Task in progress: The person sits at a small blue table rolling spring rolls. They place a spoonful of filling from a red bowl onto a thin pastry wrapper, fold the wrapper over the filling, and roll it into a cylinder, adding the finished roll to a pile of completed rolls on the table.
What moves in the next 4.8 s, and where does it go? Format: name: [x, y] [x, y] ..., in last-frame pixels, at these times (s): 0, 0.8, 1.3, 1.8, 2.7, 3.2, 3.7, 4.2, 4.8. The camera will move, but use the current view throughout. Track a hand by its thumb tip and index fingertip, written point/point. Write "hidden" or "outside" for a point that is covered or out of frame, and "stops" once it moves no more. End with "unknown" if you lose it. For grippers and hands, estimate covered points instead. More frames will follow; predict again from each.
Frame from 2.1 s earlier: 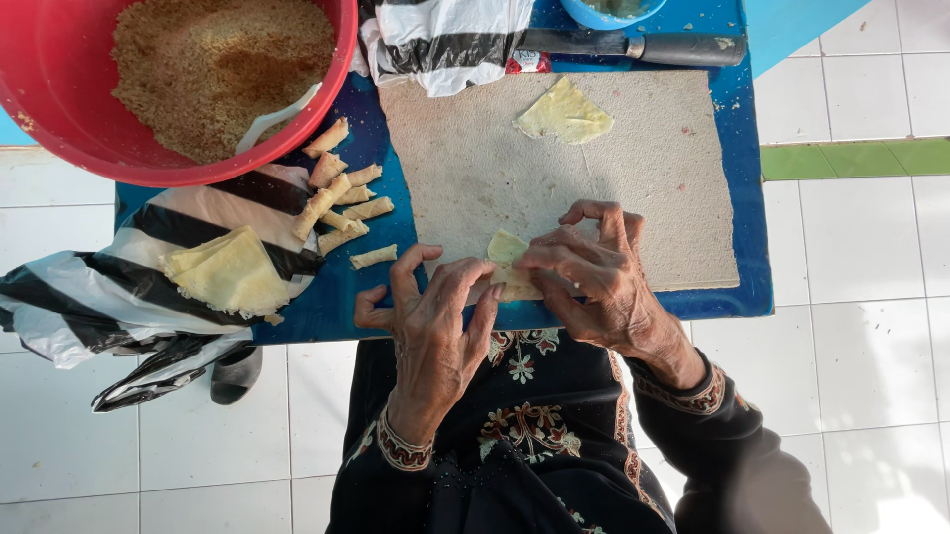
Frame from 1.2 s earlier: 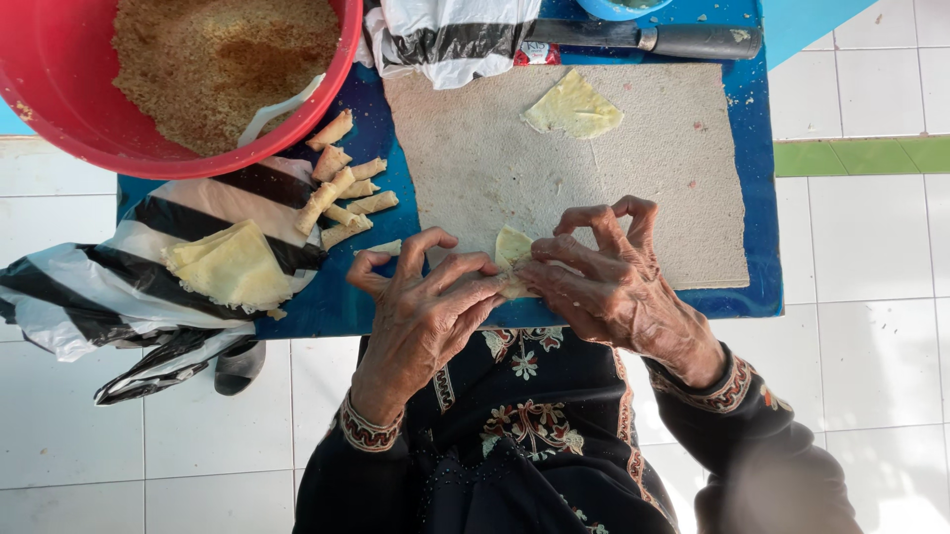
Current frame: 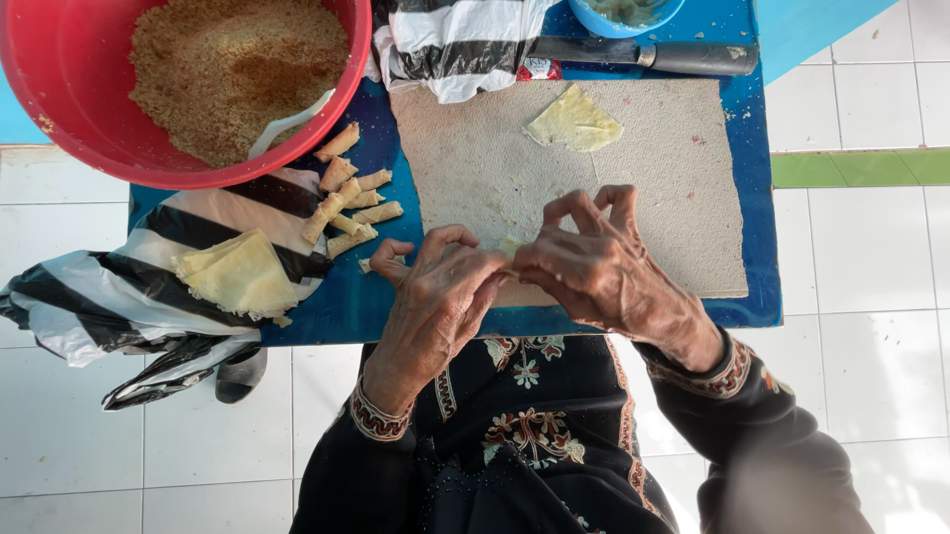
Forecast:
pastry wrapper rolled into a spring roll: [509, 261] [509, 252] [511, 248] [508, 241] [502, 228] [502, 222] [503, 219] [390, 197] [386, 184]
left hand: [507, 283]/[507, 265] [497, 276]/[505, 257] [497, 276]/[502, 257] [492, 267]/[504, 250] [378, 250]/[350, 218] [368, 244]/[331, 214] [372, 245]/[332, 207] [369, 243]/[327, 215] [373, 249]/[331, 220]
right hand: [523, 291]/[518, 265] [521, 279]/[518, 255] [524, 274]/[523, 250] [522, 264]/[521, 242] [491, 266]/[498, 200] [516, 229]/[509, 201] [518, 227]/[521, 213] [447, 224]/[425, 187] [616, 149]/[626, 130]

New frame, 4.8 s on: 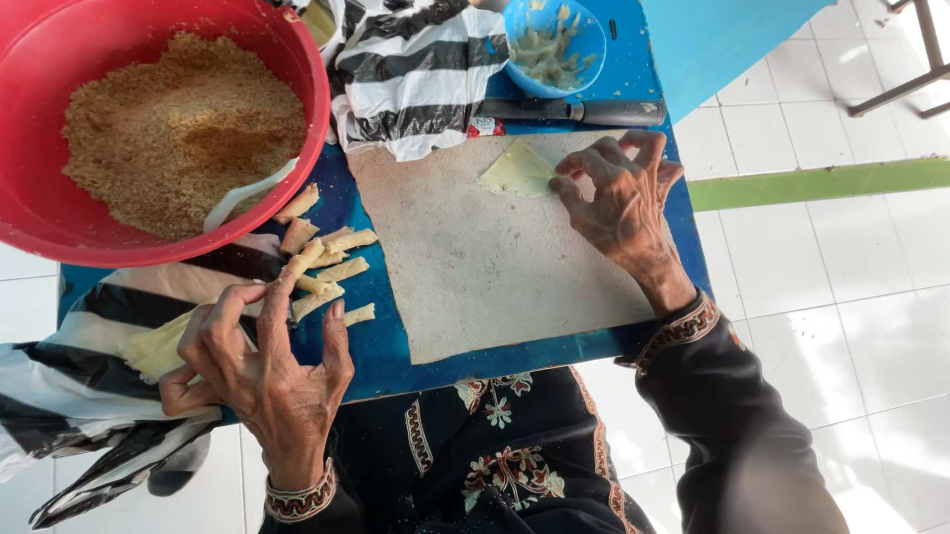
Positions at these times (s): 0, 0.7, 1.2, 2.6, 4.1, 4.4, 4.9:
triangular pastry wrapper: [518, 171] [510, 166] [518, 160] [504, 173] [496, 288] stops
white plastic spoon: [249, 191] [249, 191] [249, 191] [249, 191] [249, 191] [247, 198] [263, 165]
left hand: [338, 307]/[292, 281] [341, 299]/[296, 274] [341, 297]/[298, 276] [487, 177]/[491, 165] [472, 299]/[465, 292] [478, 314]/[459, 296] [486, 318]/[469, 284]
right hand: [560, 192]/[566, 174] [533, 143]/[534, 135] [555, 128]/[554, 114] [508, 163]/[493, 136] [438, 189]/[424, 163] [268, 185]/[269, 161] [277, 142]/[286, 144]

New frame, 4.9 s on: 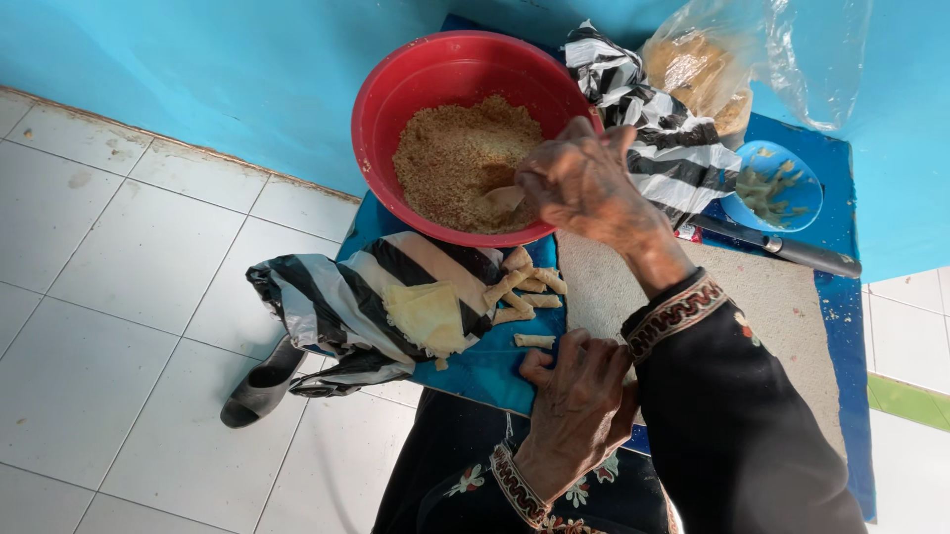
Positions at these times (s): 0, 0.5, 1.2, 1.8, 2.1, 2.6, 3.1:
white plastic spoon: [508, 199] [565, 180] [575, 169] [578, 173] [652, 268] [660, 357] [667, 362]
left hand: [631, 391]/[628, 355] [635, 384]/[624, 358] [631, 381]/[624, 358] [628, 376]/[626, 355] [610, 372]/[619, 344] [604, 396]/[596, 370] [608, 388]/[597, 365]
right hand: [523, 187]/[525, 189] [589, 171]/[586, 163] [609, 168]/[600, 159] [612, 166]/[602, 162] [689, 271]/[683, 261] [684, 366]/[687, 346] [690, 380]/[694, 360]

